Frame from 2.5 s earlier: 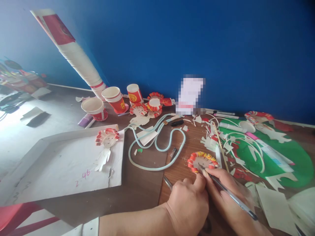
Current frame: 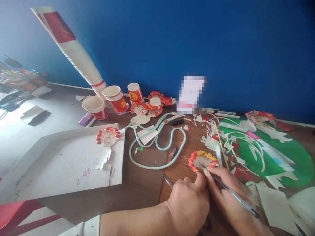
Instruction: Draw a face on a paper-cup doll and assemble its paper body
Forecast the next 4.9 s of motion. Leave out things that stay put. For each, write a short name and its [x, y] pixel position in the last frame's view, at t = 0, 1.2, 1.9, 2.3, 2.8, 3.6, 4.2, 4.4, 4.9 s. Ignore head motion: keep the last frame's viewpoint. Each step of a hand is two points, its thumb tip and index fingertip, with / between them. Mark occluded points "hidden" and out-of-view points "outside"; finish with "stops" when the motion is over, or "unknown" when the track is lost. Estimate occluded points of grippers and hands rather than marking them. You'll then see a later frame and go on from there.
gray ballpoint pen with black end: [231, 191] [270, 210] [260, 206] [254, 206] [238, 200] [233, 199] [230, 198] stops
left hand: [205, 199]/[202, 187] [193, 191]/[199, 177] [197, 191]/[200, 181] [199, 191]/[199, 184] [198, 195]/[198, 189] [204, 199]/[199, 186] stops
right hand: [207, 174]/[209, 169] [234, 183]/[236, 181] [228, 182]/[227, 179] [224, 183]/[222, 180] [215, 183]/[214, 181] [209, 180]/[210, 178] [207, 180]/[209, 178] stops

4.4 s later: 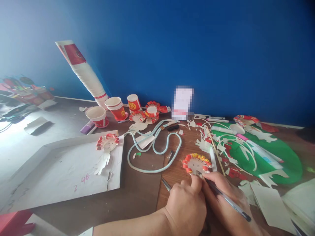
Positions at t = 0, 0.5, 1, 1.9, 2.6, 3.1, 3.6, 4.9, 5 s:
gray ballpoint pen with black end: [224, 197] [225, 197] [234, 202] [229, 202] [227, 201] stops
left hand: [202, 202]/[197, 191] [202, 201]/[198, 189] [201, 201]/[197, 190] [197, 198]/[198, 186] [204, 198]/[200, 187] stops
right hand: [201, 181]/[204, 179] [202, 181]/[204, 179] [209, 182]/[209, 180] [204, 182]/[205, 181] stops

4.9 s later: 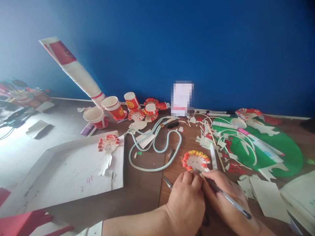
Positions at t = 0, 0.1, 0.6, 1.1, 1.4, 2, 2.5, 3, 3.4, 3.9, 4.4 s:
gray ballpoint pen with black end: [225, 195] [225, 195] [225, 195] [225, 195] [225, 195] [227, 196] [227, 195] [226, 195] [225, 195] [231, 198] [227, 195]

